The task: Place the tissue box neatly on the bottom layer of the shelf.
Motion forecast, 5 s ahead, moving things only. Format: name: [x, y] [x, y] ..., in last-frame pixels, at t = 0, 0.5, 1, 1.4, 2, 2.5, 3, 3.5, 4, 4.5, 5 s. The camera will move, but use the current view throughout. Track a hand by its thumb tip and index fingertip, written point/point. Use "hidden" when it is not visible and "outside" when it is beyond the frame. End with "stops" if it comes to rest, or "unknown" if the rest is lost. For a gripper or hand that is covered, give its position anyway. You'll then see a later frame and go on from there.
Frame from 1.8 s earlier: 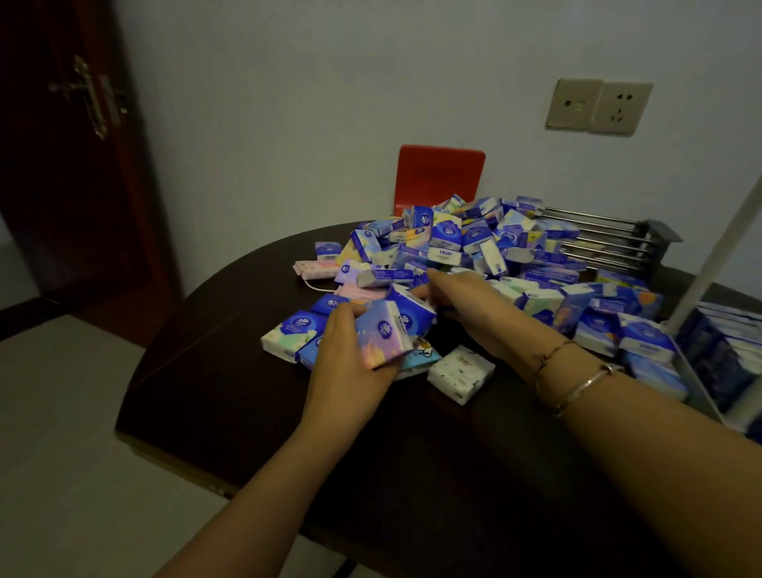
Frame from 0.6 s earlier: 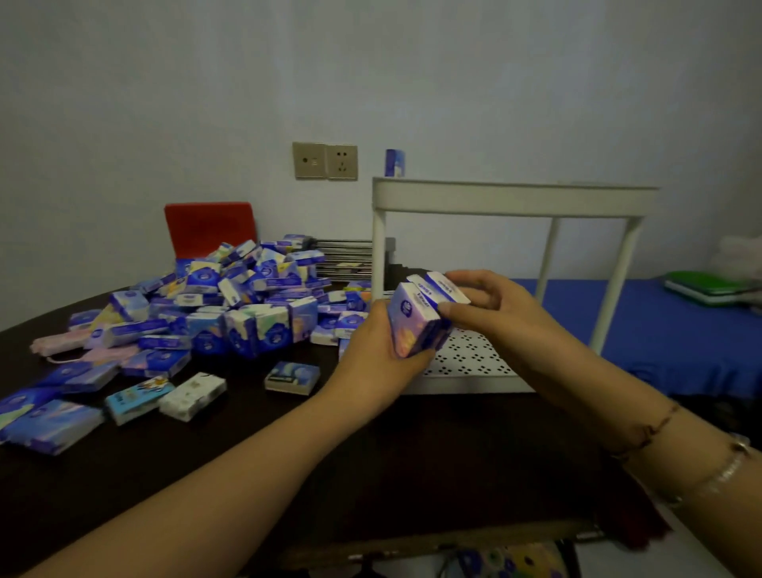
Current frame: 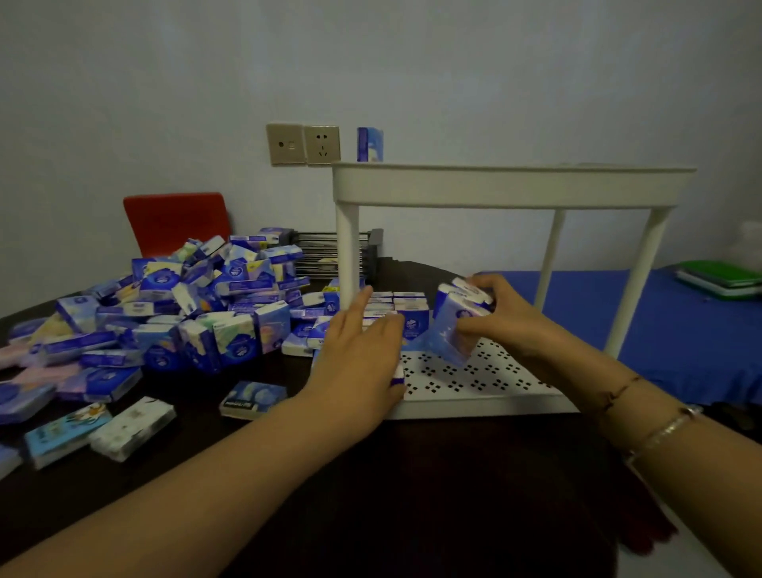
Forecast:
bunch of pink and blue tissue packs: [457, 319] [423, 350] [419, 342] stops
green tissue pack: [236, 340] [236, 340] [236, 340] [236, 340] [236, 340] [236, 340] [227, 341] [235, 315] [183, 339] [184, 347] [206, 350]
blue and pastel tissue pack: [160, 347] [160, 347] [160, 347] [160, 347] [160, 347] [160, 347] [179, 350] [201, 353] [201, 366] [205, 363] [215, 354]
purple and blue tissue pack: [273, 325] [273, 325] [273, 325] [273, 325] [273, 325] [273, 325] [273, 325] [273, 325] [273, 325] [268, 351] [244, 344]
left hand: [412, 375]/[408, 305] [367, 373]/[388, 326] [365, 361]/[383, 327] [364, 365]/[385, 317] [258, 423]/[275, 374] [177, 353]/[167, 328] [197, 358]/[180, 317] [180, 338]/[178, 337] [165, 330]/[169, 330] [165, 335]/[171, 320] [192, 338]/[195, 312]
right hand: [448, 333]/[457, 288] [419, 365]/[430, 306] [409, 361]/[413, 346] [423, 360]/[431, 355] [330, 370]/[320, 347] [228, 345]/[226, 311] [228, 345]/[228, 330] [230, 325]/[223, 305] [237, 347]/[219, 322] [269, 358]/[269, 328] [249, 346]/[262, 324]

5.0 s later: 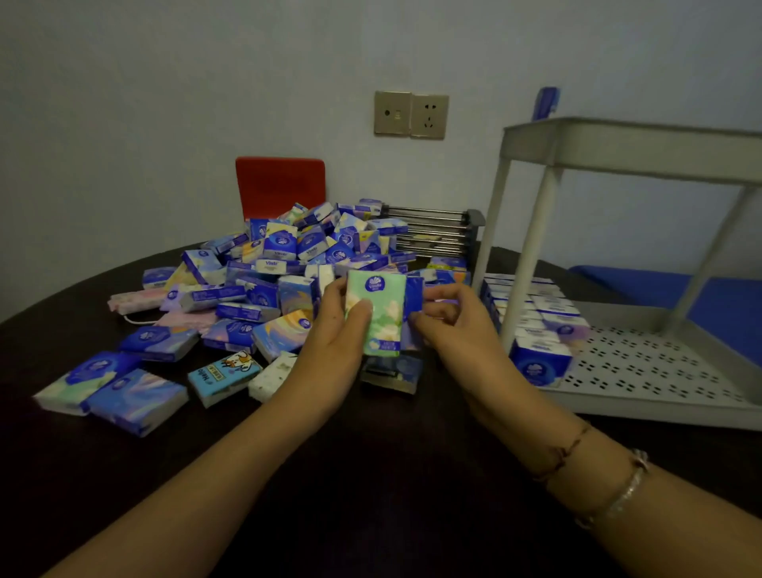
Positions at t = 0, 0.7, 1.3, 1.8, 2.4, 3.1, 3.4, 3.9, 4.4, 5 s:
green tissue pack: [375, 312] [644, 361] [585, 365] [579, 364] [583, 367] [583, 367] [583, 367] [583, 367] [583, 367] hidden
blue and pastel tissue pack: [383, 317] [651, 330] [585, 341] [579, 341] [586, 350] hidden hidden hidden hidden hidden
purple and blue tissue pack: [411, 310] [654, 314] [581, 333] [576, 334] [582, 342] hidden hidden hidden hidden hidden
green tissue pack: [343, 338] [343, 338] [343, 338] [343, 338] [343, 338] [343, 338] [330, 320] [418, 353] [535, 375] [547, 354]
dark blue tissue pack: hidden [353, 309] [353, 309] [353, 309] [353, 309] [349, 310] [365, 299] [556, 342] [649, 348] [596, 354]
left hand: [368, 298]/[369, 273] [599, 350]/[543, 279] [529, 368]/[505, 316] [523, 372]/[502, 317] [337, 344]/[335, 308] [355, 341]/[324, 314] [345, 338]/[308, 293] [435, 395]/[407, 321] [533, 379]/[521, 344] [534, 365]/[554, 309]
right hand: [414, 313]/[423, 292] [646, 359]/[647, 311] [573, 365]/[572, 313] [579, 370]/[573, 356] [436, 364]/[428, 345] [361, 319]/[360, 301] [380, 310]/[387, 302] [563, 369]/[550, 342] [653, 353]/[653, 327] [603, 362]/[614, 334]

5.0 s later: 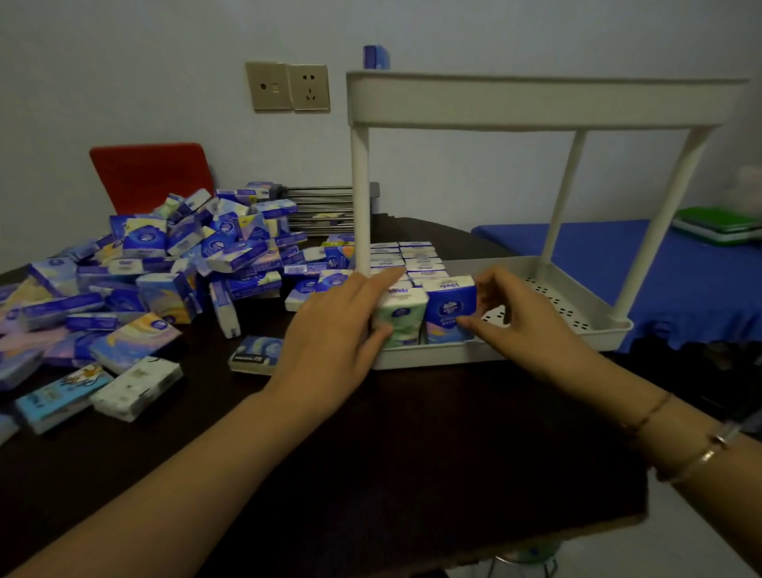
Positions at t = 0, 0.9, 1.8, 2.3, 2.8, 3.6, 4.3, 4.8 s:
dark blue tissue pack: [450, 309] [435, 317] stops
orange and pink tissue pack: [136, 341] [136, 341] [136, 341] [153, 334] [173, 297] [461, 230] [453, 260] [456, 257]
light blue tissue pack: [225, 309] [225, 309] [225, 309] [219, 299] [302, 288] [493, 256] [482, 262] [482, 256]
left hand: [390, 329]/[399, 271] [374, 327]/[409, 277] [98, 348]/[90, 317] [157, 338]/[133, 305] [206, 304]/[170, 246] [474, 217]/[462, 207] [439, 244]/[440, 237] [455, 239]/[451, 215]
right hand: [456, 315]/[465, 287] [432, 324]/[426, 290] [212, 332]/[203, 306] [215, 316]/[223, 274] [307, 300]/[305, 236] [505, 257]/[498, 246] [489, 264]/[501, 260] [492, 253]/[502, 262]

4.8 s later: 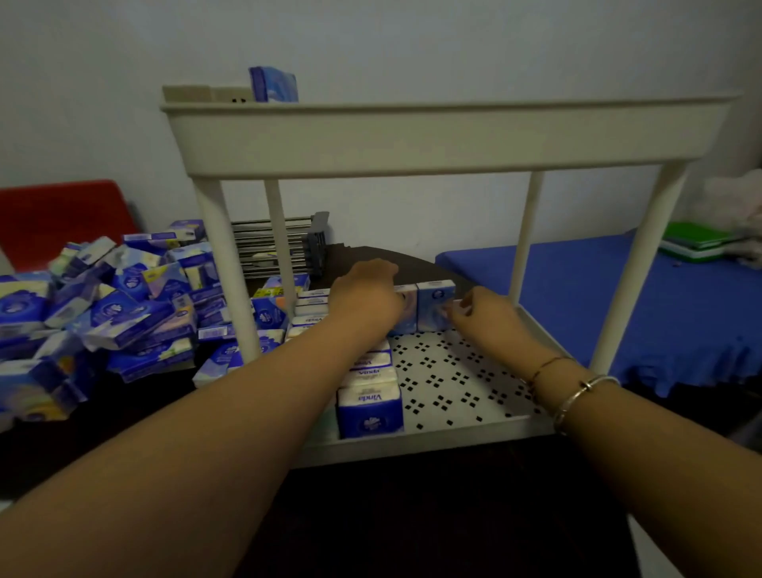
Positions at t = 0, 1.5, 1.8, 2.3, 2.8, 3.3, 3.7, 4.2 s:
blue and orange tissue pack: [36, 390] [37, 380] outside [46, 384] [40, 396] [53, 401] [91, 440] [228, 458]
lilac tissue pack: [131, 324] [129, 324] [102, 341] [54, 365] [29, 376] [33, 380] [75, 407] [221, 414]
blue and white tissue pack: [245, 357] [245, 357] [245, 357] [245, 357] [220, 365] [179, 378] [127, 396] [245, 386]
left hand: [400, 290]/[397, 260] [34, 380]/outside outside [61, 405]/[9, 329] [20, 381]/outside outside/[0, 363] [23, 421]/[88, 408] [206, 410]/[263, 397]
right hand: [447, 301]/[460, 309] [100, 341]/[137, 286] [71, 352]/[118, 297] [5, 371]/[54, 364] [150, 366]/[185, 328] [192, 398]/[181, 346] [135, 413]/[116, 360] [180, 570]/[241, 361]

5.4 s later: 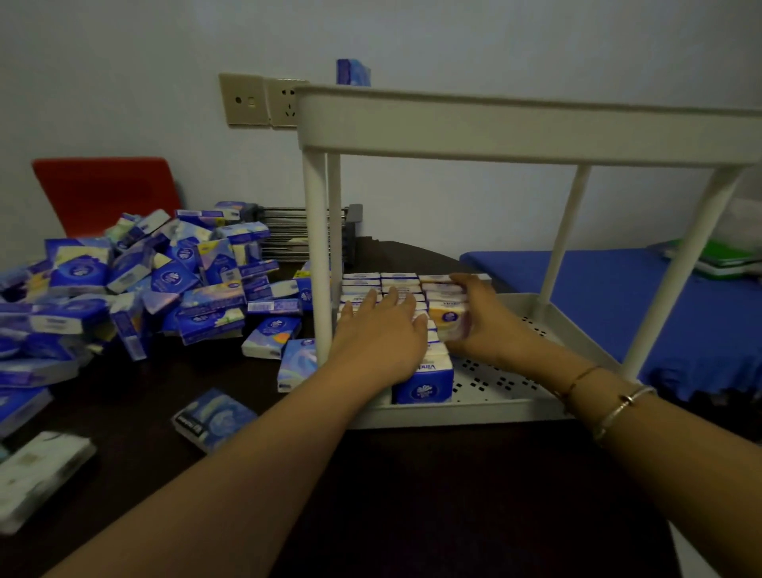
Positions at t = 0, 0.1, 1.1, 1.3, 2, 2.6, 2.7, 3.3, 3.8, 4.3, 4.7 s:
green tissue pack: [212, 324] [212, 324] [212, 324] [212, 324] [212, 324] [177, 318] [147, 320] [67, 358] [124, 387] [90, 384] [97, 387]
blue and pink tissue pack: [214, 298] [214, 298] [214, 298] [214, 298] [214, 298] [179, 304] [161, 308] [153, 340] [149, 364] [129, 361] [136, 363]
light blue tissue pack: [299, 364] [299, 364] [299, 364] [299, 364] [299, 364] [299, 364] [299, 364] [299, 364] [284, 365] [267, 368] [254, 369]
left hand: [423, 309]/[413, 284] [424, 309]/[413, 284] [424, 304]/[415, 284] [424, 281]/[429, 261] [80, 377]/[106, 354] [88, 354]/[94, 331] [104, 344]/[97, 323] [103, 370]/[62, 293] [154, 414]/[130, 341] [136, 401]/[95, 345] [134, 404]/[100, 334]
right hand: [436, 346]/[451, 275] [440, 344]/[465, 284] [484, 328]/[480, 310] [477, 334]/[468, 301] [183, 371]/[178, 338] [181, 328]/[183, 282] [145, 333]/[153, 286] [149, 355]/[151, 355] [134, 347]/[143, 342] [261, 379]/[286, 349] [242, 383]/[272, 343]

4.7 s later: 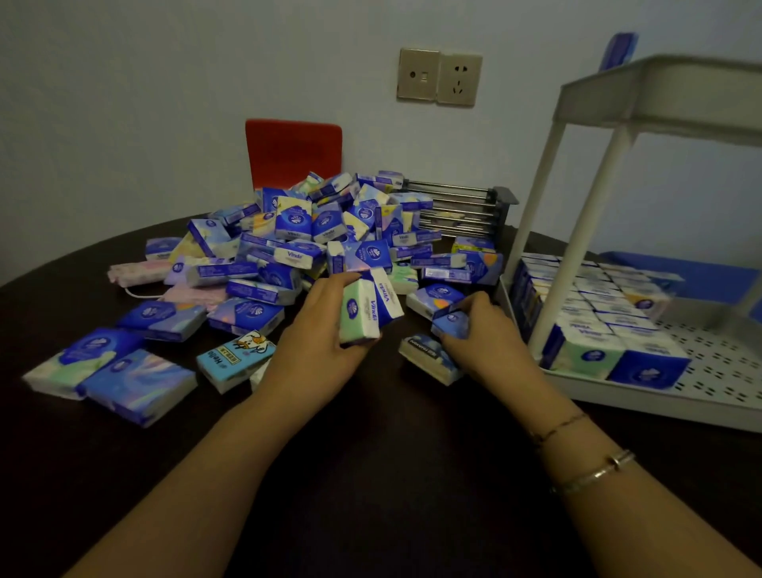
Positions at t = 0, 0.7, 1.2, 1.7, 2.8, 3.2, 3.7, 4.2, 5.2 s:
green tissue pack: [358, 311] [382, 292] [643, 280] [736, 293] [661, 347] [664, 344] [679, 337] [679, 337] hidden
blue and pink tissue pack: [383, 298] [406, 274] [683, 262] outside [663, 316] [663, 313] [663, 312] [663, 308] hidden
light blue tissue pack: [452, 324] [427, 251] [740, 233] outside [663, 306] [662, 306] [659, 304] [655, 301] hidden
blue swirl tissue pack: [336, 268] [336, 268] [336, 268] [336, 268] [336, 268] [336, 268] [336, 268] [336, 268] [319, 278]
left hand: [381, 331]/[360, 268] [430, 318]/[399, 245] [680, 319]/[668, 247] outside/[733, 237] [660, 380]/[632, 293] [661, 379]/[633, 290] [595, 343]/[609, 285] [328, 296]/[329, 271] [338, 279]/[286, 223]
right hand: [439, 334]/[462, 304] [440, 261]/[438, 240] outside/[747, 245] [758, 299]/outside [667, 368]/[673, 295] [666, 366]/[656, 323] [670, 331]/[662, 301] [387, 310]/[381, 287] [345, 237]/[339, 256]

